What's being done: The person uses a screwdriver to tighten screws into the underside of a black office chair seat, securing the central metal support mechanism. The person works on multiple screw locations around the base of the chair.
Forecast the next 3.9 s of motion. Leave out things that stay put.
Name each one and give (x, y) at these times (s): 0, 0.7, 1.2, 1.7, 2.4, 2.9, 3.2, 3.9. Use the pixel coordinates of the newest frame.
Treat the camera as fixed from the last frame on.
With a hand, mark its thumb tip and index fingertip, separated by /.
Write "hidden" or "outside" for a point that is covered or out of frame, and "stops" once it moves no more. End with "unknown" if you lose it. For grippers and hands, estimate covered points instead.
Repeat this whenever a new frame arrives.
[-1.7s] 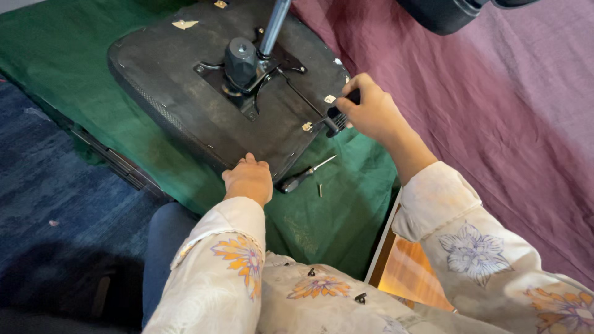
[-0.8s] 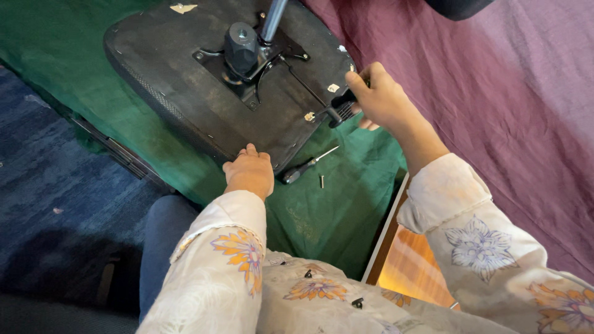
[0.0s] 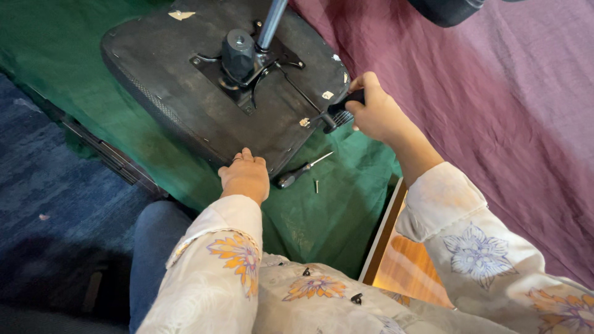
left hand: (257, 184)/(257, 159) (257, 185)/(257, 159) (257, 188)/(256, 159) (255, 190)/(256, 160) (254, 189)/(255, 159) (256, 187)/(257, 159) (255, 179)/(255, 172) (341, 126)/(342, 92)
right hand: (347, 107)/(352, 88) (348, 104)/(355, 84) (350, 104)/(360, 86) (350, 107)/(343, 97) (341, 99)/(351, 77) (351, 102)/(350, 94) (347, 114)/(342, 104) (346, 118)/(347, 95)

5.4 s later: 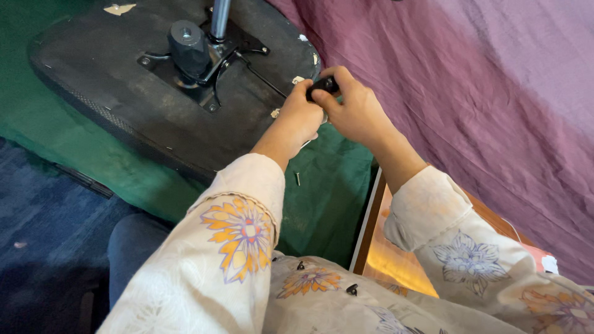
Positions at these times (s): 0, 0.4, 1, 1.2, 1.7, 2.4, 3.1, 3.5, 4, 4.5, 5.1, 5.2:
left hand: (320, 107)/(316, 84) (323, 108)/(318, 85) (323, 109)/(319, 82) (323, 109)/(324, 87) (330, 108)/(331, 90) (324, 105)/(322, 84) (326, 108)/(317, 82) (322, 105)/(317, 82) (325, 106)/(319, 81) (326, 109)/(325, 86) stops
right hand: (320, 97)/(325, 82) (320, 96)/(323, 81) (314, 96)/(319, 76) (317, 96)/(320, 82) (325, 103)/(316, 90) (321, 93)/(322, 81) (315, 91)/(315, 72) (321, 95)/(314, 78) (317, 100)/(306, 77) (316, 96)/(311, 81) (321, 94)/(329, 81) (325, 105)/(315, 89)

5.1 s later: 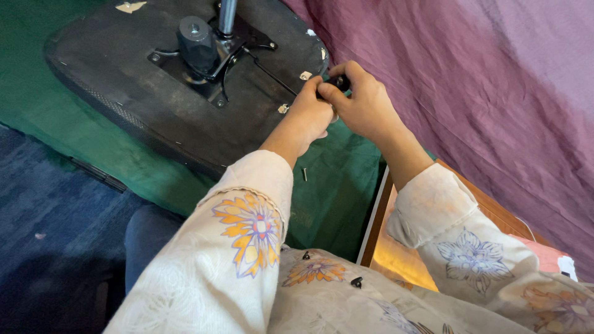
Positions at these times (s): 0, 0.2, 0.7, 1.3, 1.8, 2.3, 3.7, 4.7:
large black-handled screwdriver: (332, 84) (334, 93) (329, 88) (333, 91) (332, 99) (328, 94) (328, 96) (324, 92)
left hand: (331, 103)/(328, 81) (336, 110)/(332, 84) (330, 109)/(328, 82) (334, 114)/(336, 91) (333, 113)/(332, 91) (330, 108)/(326, 88) (332, 113)/(326, 89) (279, 139)/(274, 121)
right hand: (328, 92)/(335, 79) (331, 103)/(322, 87) (320, 93)/(325, 74) (327, 95)/(334, 93) (327, 101)/(328, 91) (326, 96)/(332, 79) (322, 99)/(325, 82) (335, 89)/(337, 69)

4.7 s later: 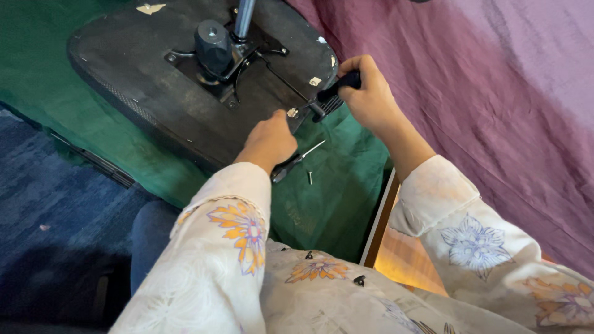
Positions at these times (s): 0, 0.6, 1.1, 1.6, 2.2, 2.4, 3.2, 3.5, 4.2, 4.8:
left hand: (285, 138)/(280, 120) (249, 155)/(249, 142) (248, 164)/(248, 146) (249, 165)/(247, 150) (339, 234)/(355, 219) outside/(425, 262) (451, 272)/(441, 171) (456, 252)/(441, 147) (465, 276)/(466, 175) (334, 139)/(318, 95)
right hand: (342, 89)/(344, 69) (335, 79)/(350, 62) (338, 82)/(344, 66) (335, 89)/(336, 72) (338, 86)/(347, 76) (337, 86)/(346, 76) (340, 89)/(349, 76) (345, 90)/(353, 78) (340, 89)/(348, 76) (337, 80)/(348, 68)

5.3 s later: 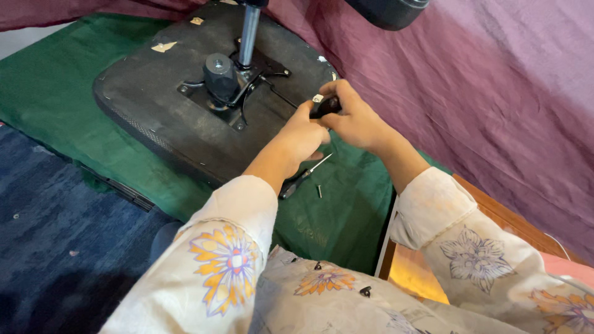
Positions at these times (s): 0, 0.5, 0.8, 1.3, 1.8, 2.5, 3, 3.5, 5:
left hand: (326, 139)/(320, 103) (329, 127)/(322, 100) (327, 125)/(323, 100) (328, 123)/(328, 98) (326, 121)/(322, 96) (326, 124)/(324, 100) (323, 124)/(320, 98) (324, 124)/(322, 99) (329, 131)/(323, 100)
right hand: (322, 120)/(323, 92) (320, 115)/(316, 93) (318, 110)/(326, 95) (321, 114)/(316, 100) (314, 107)/(324, 88) (311, 114)/(313, 98) (311, 111)/(319, 91) (314, 115)/(314, 101) (317, 112)/(320, 83)

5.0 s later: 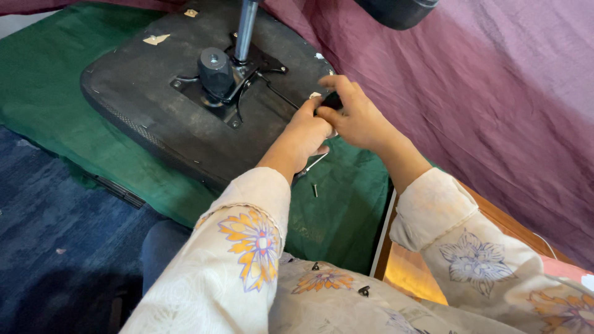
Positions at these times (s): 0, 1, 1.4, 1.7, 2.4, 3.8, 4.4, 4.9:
large black-handled screwdriver: (329, 103) (330, 95) (338, 91) (339, 92) (344, 102) hidden hidden hidden
left hand: (332, 129)/(326, 98) (311, 106)/(313, 89) (332, 94)/(339, 70) (339, 102)/(331, 81) (331, 104)/(341, 88) (339, 105)/(333, 90) (345, 98)/(349, 89) (344, 100)/(346, 90)
right hand: (321, 110)/(325, 81) (325, 103)/(330, 76) (331, 100)/(335, 78) (333, 102)/(328, 83) (328, 111)/(328, 90) (329, 110)/(322, 99) (328, 105)/(336, 88) (326, 108)/(331, 96)

